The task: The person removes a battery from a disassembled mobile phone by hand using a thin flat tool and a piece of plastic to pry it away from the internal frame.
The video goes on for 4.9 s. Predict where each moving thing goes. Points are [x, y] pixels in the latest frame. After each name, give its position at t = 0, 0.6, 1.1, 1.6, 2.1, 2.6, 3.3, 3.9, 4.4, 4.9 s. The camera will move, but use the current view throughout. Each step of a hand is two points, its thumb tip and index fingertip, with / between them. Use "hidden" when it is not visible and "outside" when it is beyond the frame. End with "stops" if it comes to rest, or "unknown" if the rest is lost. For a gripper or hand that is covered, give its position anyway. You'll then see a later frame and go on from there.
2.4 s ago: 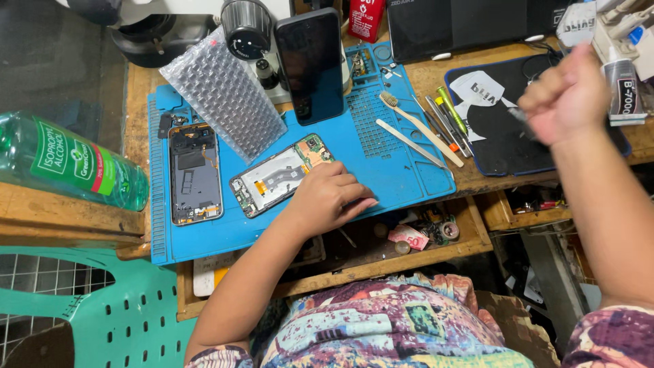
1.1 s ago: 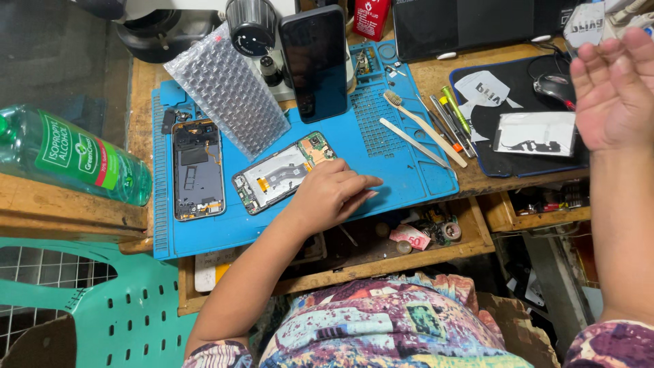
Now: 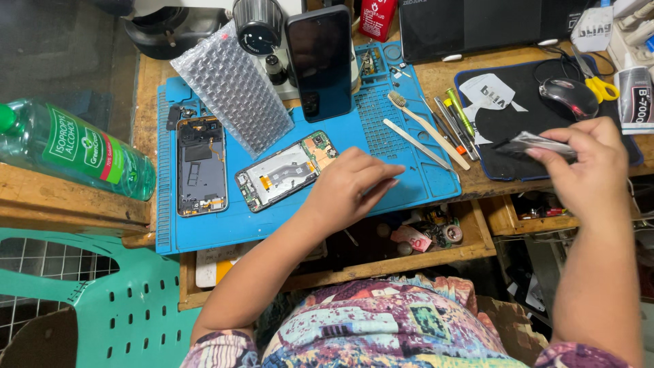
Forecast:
flat silver phone battery with black edges: [542, 145] [448, 176] [443, 203] [455, 186] [428, 139] [436, 144] [414, 167] [418, 172] [424, 184] [440, 198]
left hand: [396, 186]/[402, 171] [436, 179]/[442, 163] [431, 203]/[444, 194] [425, 177]/[442, 163] [414, 156]/[404, 141] [418, 158]/[412, 145] [419, 134]/[409, 152] [418, 132]/[416, 154] [417, 151]/[426, 154] [426, 192]/[437, 185]
right hand: [529, 153]/[545, 135] [446, 179]/[452, 164] [452, 193]/[455, 185] [466, 199]/[459, 195] [471, 178]/[443, 178] [477, 179]/[436, 192] [410, 205]/[410, 207] [417, 208]/[418, 218] [461, 165]/[452, 175] [457, 213]/[459, 201]

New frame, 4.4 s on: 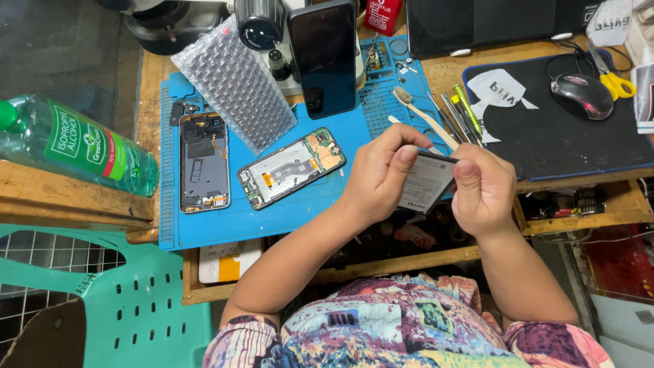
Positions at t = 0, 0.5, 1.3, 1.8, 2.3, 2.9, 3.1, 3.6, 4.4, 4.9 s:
flat silver phone battery with black edges: [425, 180] [441, 195] [424, 169] [430, 157] [429, 153] [521, 139] [526, 140] [529, 139] [537, 137] [537, 137]
left hand: [417, 146]/[427, 149] [427, 189]/[438, 181] [398, 134]/[412, 113] [414, 165]/[414, 166] [412, 155]/[418, 162] [413, 173]/[412, 142] [412, 175]/[414, 146] [411, 176]/[416, 158] [415, 172]/[422, 157] [413, 170]/[420, 155]
right hand: [463, 161]/[454, 171] [458, 210]/[460, 198] [464, 145]/[466, 132] [471, 131]/[471, 114] [449, 182]/[436, 169] [515, 162]/[510, 148] [543, 144]/[552, 138] [527, 102]/[524, 134] [515, 94]/[514, 130] [514, 62]/[518, 88]

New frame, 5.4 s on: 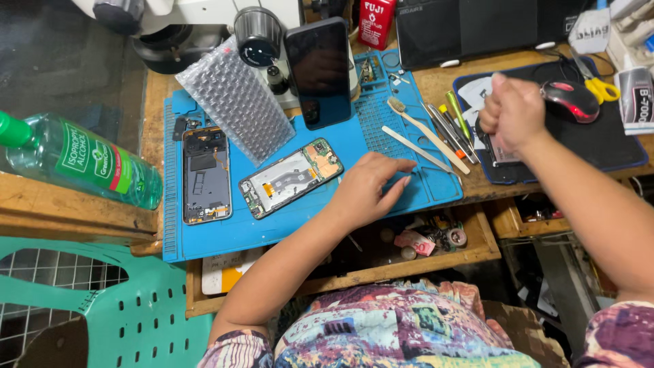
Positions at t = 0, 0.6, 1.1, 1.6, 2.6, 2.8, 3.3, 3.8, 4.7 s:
flat silver phone battery with black edges: [508, 146] [508, 146] [513, 145] [516, 148] [509, 155] [508, 156] [529, 156] [490, 162] [418, 182]
left hand: [405, 182]/[411, 167] [405, 183]/[411, 170] [406, 185]/[412, 171] [405, 193]/[411, 182] [408, 194]/[415, 181] [407, 194]/[414, 181] [407, 194]/[418, 182] [442, 165]/[444, 167] [394, 149]/[407, 159]
right hand: [509, 70]/[518, 97] [594, 50]/[598, 86] [517, 164]/[509, 119] [545, 174]/[520, 152] [524, 86]/[529, 117] [512, 90]/[513, 121] [525, 172]/[518, 130] [483, 179]/[482, 179] [442, 183]/[438, 169]

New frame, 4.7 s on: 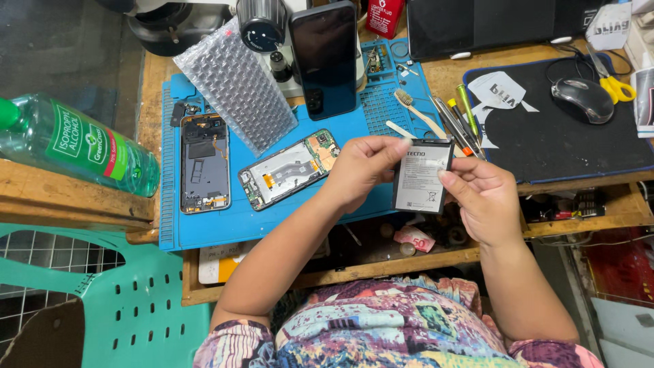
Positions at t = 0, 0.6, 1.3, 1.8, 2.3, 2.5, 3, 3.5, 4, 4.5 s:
flat silver phone battery with black edges: [423, 177] [419, 182] [423, 159] [409, 168] [397, 178] [396, 179] [406, 167] [405, 182] [404, 186] [458, 155]
left hand: [400, 142]/[412, 153] [407, 153]/[409, 160] [409, 178]/[406, 156] [377, 150]/[389, 154] [378, 142]/[380, 154] [377, 143]/[370, 170] [381, 157]/[384, 142] [392, 164]/[395, 166] [394, 170]/[396, 165] [412, 174]/[419, 152]
right hand: [447, 179]/[444, 165] [436, 170]/[433, 158] [449, 147]/[455, 135] [429, 172]/[422, 155] [432, 169]/[424, 161] [433, 171]/[425, 162] [453, 152]/[437, 145] [430, 174]/[425, 163] [425, 182]/[422, 165] [486, 155]/[494, 139]

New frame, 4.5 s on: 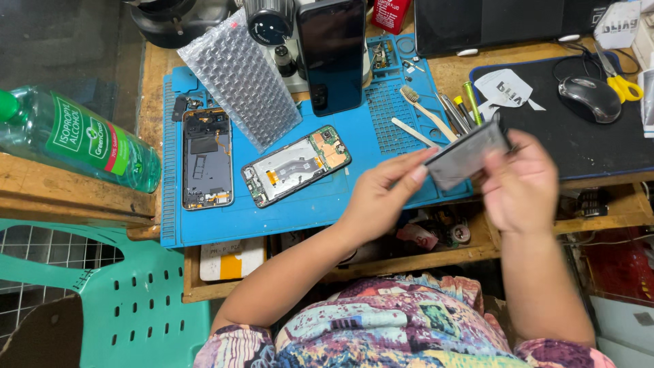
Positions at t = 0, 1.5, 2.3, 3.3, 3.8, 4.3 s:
flat silver phone battery with black edges: [467, 154] [539, 144] stops
left hand: [419, 173]/[425, 151] [417, 195]/[424, 171] [501, 179]/[517, 140] [506, 184]/[516, 122] [505, 183]/[517, 122] [508, 189]/[523, 142]
right hand: [492, 155]/[500, 139] [529, 115]/[535, 142] [620, 92]/[601, 134] [617, 111]/[613, 150] [561, 76]/[568, 107] [564, 63]/[562, 98]

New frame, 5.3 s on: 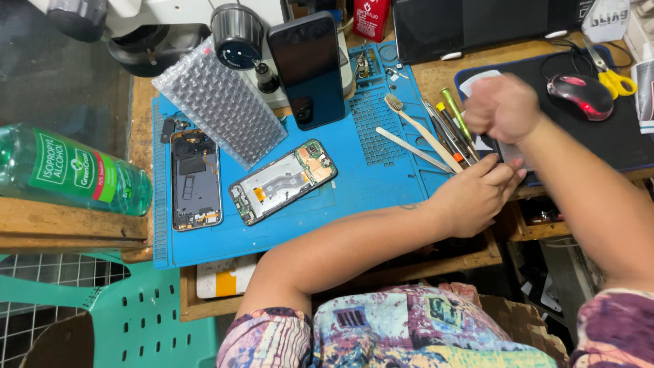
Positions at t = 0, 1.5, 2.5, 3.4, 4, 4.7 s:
flat silver phone battery with black edges: [513, 153] [513, 153] [513, 153] [537, 125] [533, 144] [533, 144]
left hand: [491, 213]/[519, 169] [476, 154]/[479, 137] [471, 158]/[491, 137] [472, 155]/[482, 146] [480, 165]/[496, 158] [487, 174]/[519, 151]
right hand: [489, 78]/[504, 101] [542, 123]/[534, 153] [598, 59]/[572, 107] [526, 130]/[548, 109] [617, 65]/[599, 88] [562, 44]/[561, 84]

